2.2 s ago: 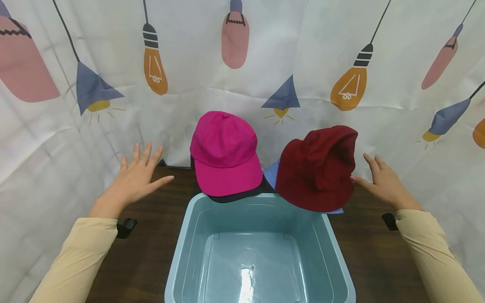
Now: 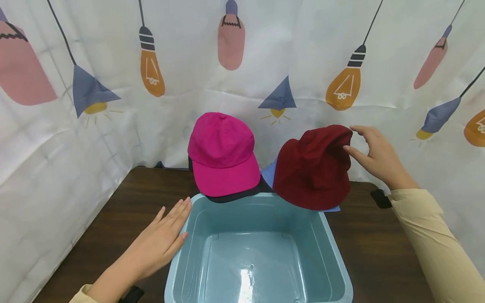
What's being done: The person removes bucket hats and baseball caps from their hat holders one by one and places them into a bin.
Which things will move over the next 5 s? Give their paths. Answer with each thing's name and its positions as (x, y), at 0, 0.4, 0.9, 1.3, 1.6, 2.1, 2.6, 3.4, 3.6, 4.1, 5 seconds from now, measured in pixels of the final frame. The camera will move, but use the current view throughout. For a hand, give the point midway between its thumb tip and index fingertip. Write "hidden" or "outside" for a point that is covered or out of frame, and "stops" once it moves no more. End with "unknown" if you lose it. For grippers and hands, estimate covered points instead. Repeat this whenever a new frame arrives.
dark red bucket hat: (313, 168) (313, 168) (313, 170) (312, 171) (312, 171) (312, 171) (310, 169) (314, 154) (317, 151) (325, 153) (327, 156)
right hand: (343, 139) (330, 138) (323, 137) (323, 142) (323, 143) (325, 142) (326, 137) (333, 122) (336, 118) (339, 116) (343, 115)

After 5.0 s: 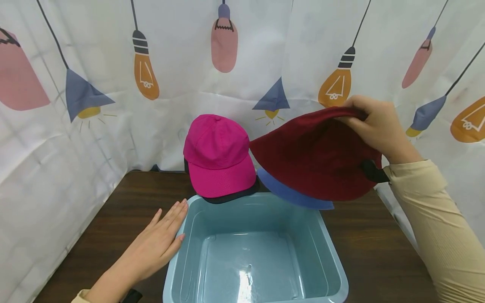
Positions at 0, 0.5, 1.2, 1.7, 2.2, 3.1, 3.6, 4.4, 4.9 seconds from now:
dark red bucket hat: (320, 154) (313, 163) (293, 202) (284, 232) (276, 248) (265, 259) (264, 262) (260, 261) (258, 261)
right hand: (334, 114) (328, 122) (309, 157) (289, 182) (271, 199) (241, 222) (238, 224) (238, 236) (242, 227)

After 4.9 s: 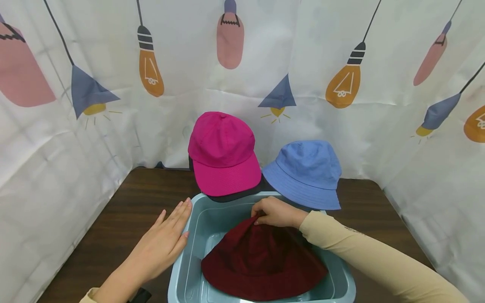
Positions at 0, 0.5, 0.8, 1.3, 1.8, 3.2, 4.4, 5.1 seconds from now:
right hand: (247, 226) (246, 229) (247, 226) (250, 222) (258, 216) (287, 200) (316, 170) (324, 162)

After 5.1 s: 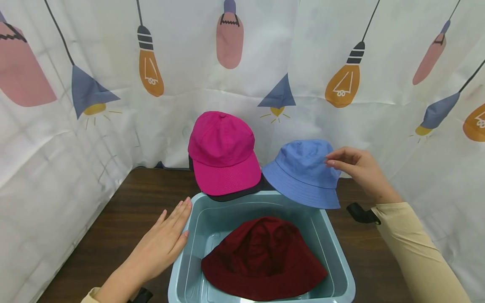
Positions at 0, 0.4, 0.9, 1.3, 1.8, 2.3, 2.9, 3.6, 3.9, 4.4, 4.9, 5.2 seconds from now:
right hand: (323, 162) (326, 159) (326, 157) (327, 153) (326, 149) (323, 146) (317, 149) (316, 152) (316, 152) (319, 149) (323, 145) (328, 145)

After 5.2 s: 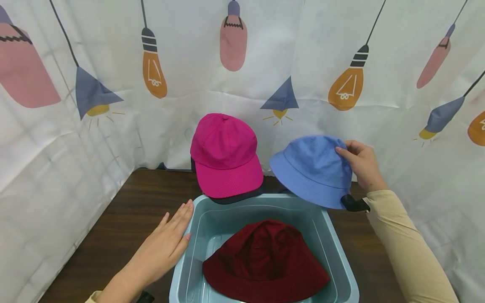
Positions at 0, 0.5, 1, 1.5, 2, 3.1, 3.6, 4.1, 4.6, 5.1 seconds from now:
light blue bucket hat: (313, 171) (315, 168) (319, 167) (322, 170) (324, 171) hidden hidden (325, 183) (314, 217) (291, 260)

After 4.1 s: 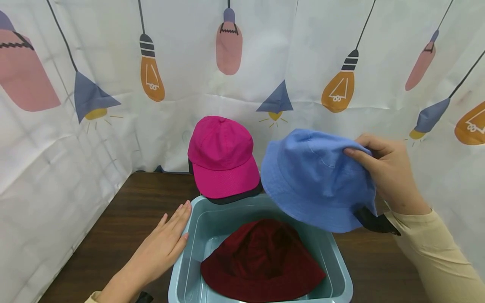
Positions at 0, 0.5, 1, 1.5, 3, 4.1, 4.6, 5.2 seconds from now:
light blue bucket hat: (318, 180) (307, 212) (285, 254) (268, 252) (265, 255) (261, 260) stops
right hand: (341, 152) (338, 182) (316, 212) (272, 208) (252, 227) (253, 235) (254, 235) (251, 232)

